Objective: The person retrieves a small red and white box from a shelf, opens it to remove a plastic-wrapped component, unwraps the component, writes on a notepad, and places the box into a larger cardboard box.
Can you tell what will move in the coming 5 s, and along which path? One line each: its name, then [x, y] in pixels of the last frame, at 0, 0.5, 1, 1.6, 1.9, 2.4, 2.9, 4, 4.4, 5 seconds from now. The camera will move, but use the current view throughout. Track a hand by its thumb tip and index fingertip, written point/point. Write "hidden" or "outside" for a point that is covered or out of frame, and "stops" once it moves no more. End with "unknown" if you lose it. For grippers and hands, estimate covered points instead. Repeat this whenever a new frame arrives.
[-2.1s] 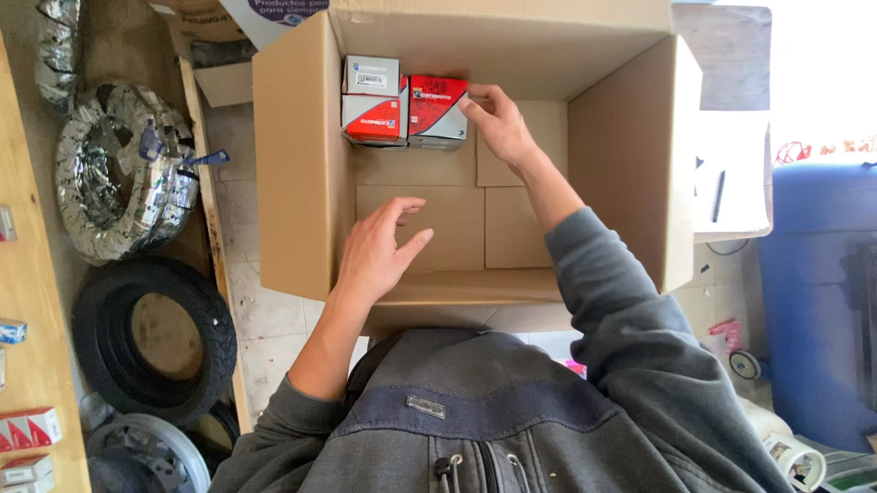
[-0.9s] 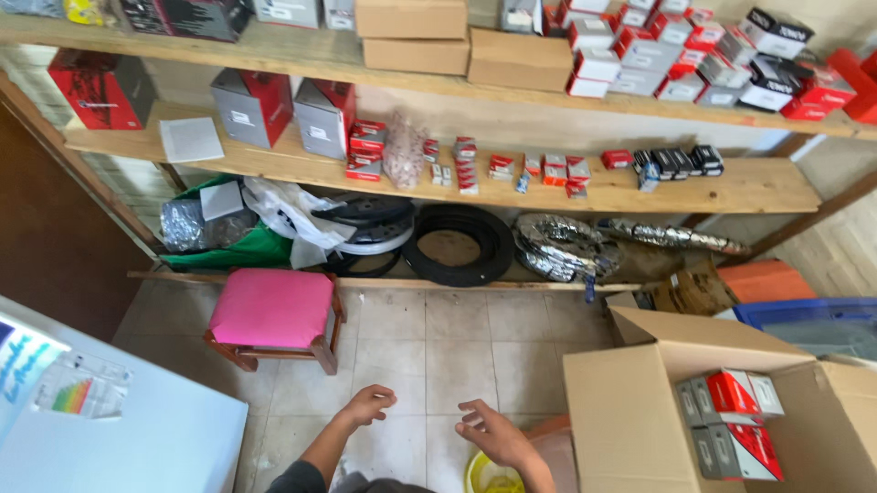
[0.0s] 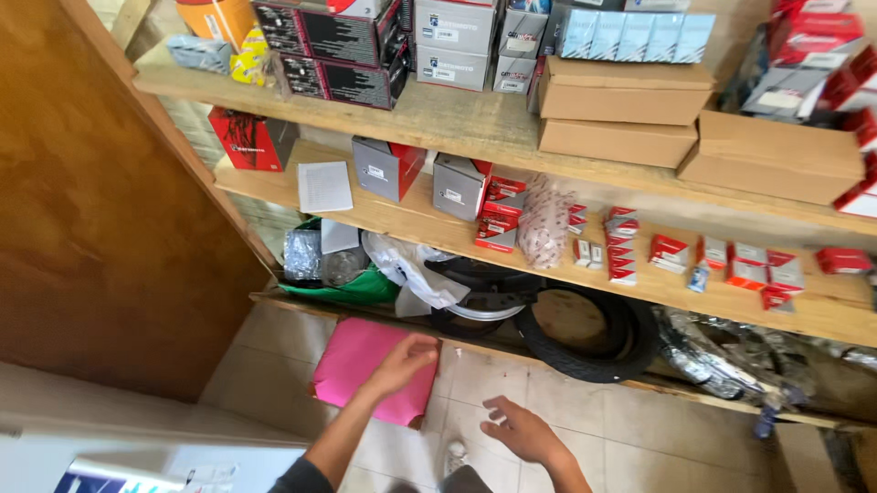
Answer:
left hand: [434, 352]/[435, 342] [457, 281]/[460, 265] [422, 212]/[433, 207] [443, 185]/[448, 181] [468, 182]/[466, 172] [504, 158]/[510, 159] [537, 97]/[542, 109] [610, 9]/outside [599, 20]/outside [599, 2]/outside
right hand: [483, 425]/[485, 408] [471, 354]/[470, 343] [453, 280]/[460, 281] [464, 174]/[478, 185] [474, 192]/[489, 204] [656, 18]/[700, 15] [687, 39]/[720, 7] [660, 29]/outside [653, 23]/outside [650, 28]/outside

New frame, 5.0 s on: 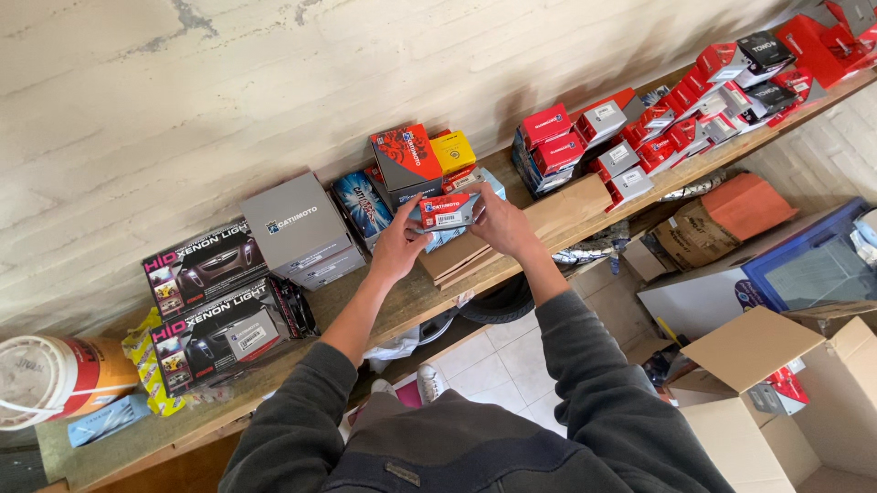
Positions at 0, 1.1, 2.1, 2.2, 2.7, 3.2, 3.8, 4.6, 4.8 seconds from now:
small red and white box: [448, 211] [445, 214] [446, 217] [445, 214] [446, 220] [542, 255] [715, 414] outside outside
left hand: [430, 237]/[419, 195] [424, 237]/[418, 195] [426, 240]/[415, 201] [426, 241]/[414, 200] [434, 222]/[429, 204] [519, 236]/[519, 247] [674, 398]/[706, 370] [675, 492]/outside [684, 486]/[747, 485]
right hand: [470, 234]/[466, 195] [468, 232]/[466, 198] [465, 239]/[460, 197] [465, 237]/[461, 196] [465, 243]/[463, 199] [547, 278]/[572, 255] [707, 446]/[747, 439] outside outside

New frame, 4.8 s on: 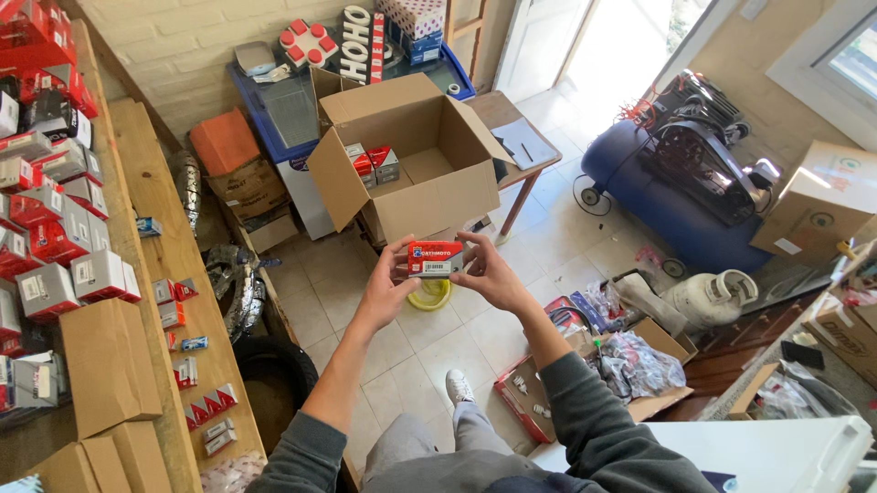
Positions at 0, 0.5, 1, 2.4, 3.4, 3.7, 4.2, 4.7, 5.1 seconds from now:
small red and white box: [434, 259] [492, 239] [535, 213] [569, 116] [539, 136] [529, 139] [533, 124] stops
left hand: [416, 284]/[410, 235] [480, 254]/[475, 223] [527, 225]/[527, 202] [537, 181]/[528, 182] [537, 146]/[533, 147] [520, 148]/[520, 152] [534, 130]/[530, 138] [539, 126]/[536, 134] [532, 131]/[524, 130]
right hand: [450, 282]/[461, 233] [492, 253]/[495, 222] [543, 220]/[550, 201] [581, 116]/[571, 111] [547, 134]/[544, 122] [538, 134]/[532, 122] [542, 126]/[532, 119] [548, 124]/[538, 119] [545, 120]/[536, 113]

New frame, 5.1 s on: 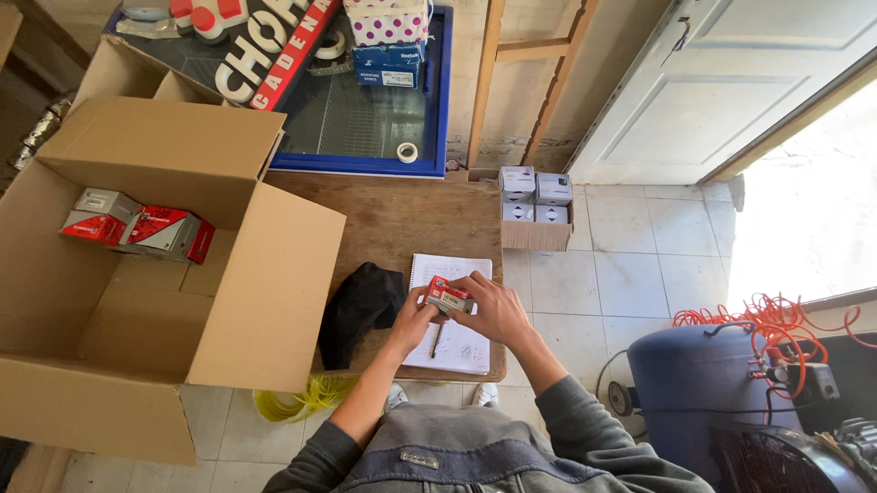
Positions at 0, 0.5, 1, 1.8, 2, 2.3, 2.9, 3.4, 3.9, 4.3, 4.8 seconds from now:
small red and white box: [448, 296] [425, 300] [449, 298] [448, 286] [436, 286] [426, 287] [442, 277] [452, 274] [429, 271] [432, 276] [426, 284]
left hand: [439, 310]/[439, 295] [419, 315]/[427, 278] [439, 312]/[440, 285] [447, 292]/[438, 284] [444, 289]/[426, 283] [422, 291]/[418, 283] [415, 267]/[414, 244] [422, 268]/[416, 266] [415, 271]/[411, 254] [432, 286]/[420, 272] [435, 293]/[419, 284]
right hand: [451, 315]/[451, 288] [427, 308]/[430, 289] [467, 265]/[474, 255] [455, 295]/[462, 274] [447, 300]/[457, 273] [460, 288]/[450, 273] [466, 274]/[463, 270] [476, 259]/[483, 269] [444, 282]/[458, 279] [427, 299]/[450, 278] [424, 308]/[443, 291]

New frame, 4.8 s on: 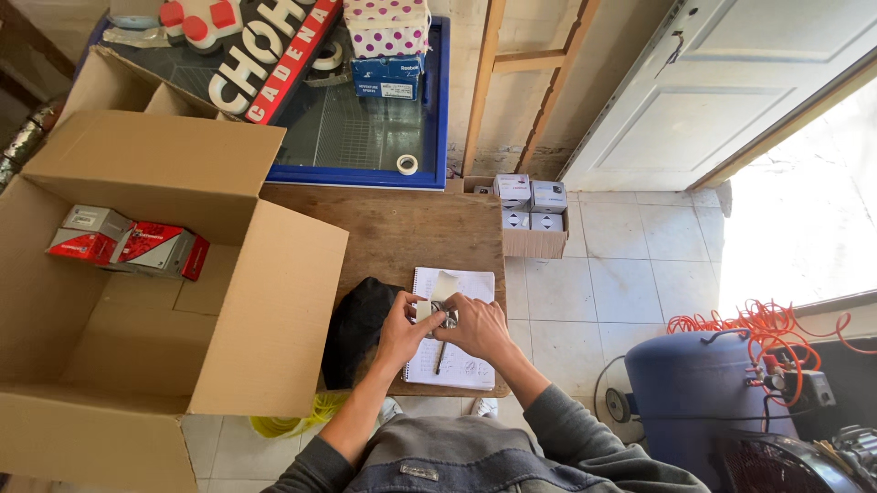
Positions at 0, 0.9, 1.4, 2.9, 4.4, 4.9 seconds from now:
small red and white box: [432, 305] [439, 298] [435, 301] [430, 337] stops
plastic-wrapped metal component: hidden hidden hidden [451, 258] [425, 297] [415, 285]
plastic-wrapped metal component: hidden hidden hidden [501, 273] [463, 290] [460, 276]
left hand: [440, 313]/[422, 303] [441, 313]/[430, 300] [434, 306]/[425, 294] [444, 261]/[446, 261] [444, 280]/[448, 292] [433, 271]/[436, 283]
right hand: [429, 329]/[448, 310] [442, 322]/[454, 305] [444, 313]/[454, 300] [510, 268]/[492, 254] [479, 287]/[475, 276] [494, 268]/[486, 275]

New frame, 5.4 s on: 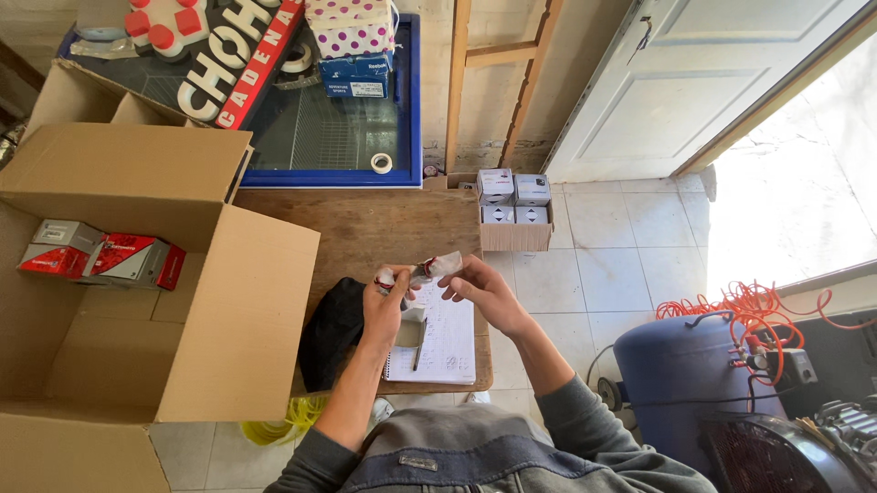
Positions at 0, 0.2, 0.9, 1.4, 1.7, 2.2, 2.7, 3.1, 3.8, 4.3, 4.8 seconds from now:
plastic-wrapped metal component: [388, 285] [398, 290] [383, 319] [385, 313] [398, 300] [392, 297] [353, 255] [384, 269] [367, 262] [379, 272] [385, 281]
plastic-wrapped metal component: [433, 268] [442, 275] [413, 293] [414, 286] [438, 280] [430, 282] [412, 251] [417, 272] [407, 266] [425, 268] [433, 269]
left hand: [406, 270]/[411, 270] [417, 281]/[418, 275] [410, 322]/[409, 324] [401, 301]/[405, 303] [404, 287]/[406, 306] [397, 281]/[396, 302] [372, 243]/[364, 233] [412, 271]/[406, 264] [388, 259]/[387, 254] [396, 272]/[403, 256] [397, 279]/[396, 269]
right hand: [453, 280]/[448, 270] [441, 283]/[440, 274] [429, 273]/[435, 292] [429, 270]/[449, 279] [463, 262]/[447, 266] [454, 277]/[453, 289] [437, 238]/[441, 250] [416, 257]/[434, 263] [405, 287]/[410, 289] [440, 259]/[443, 290] [457, 252]/[466, 279]

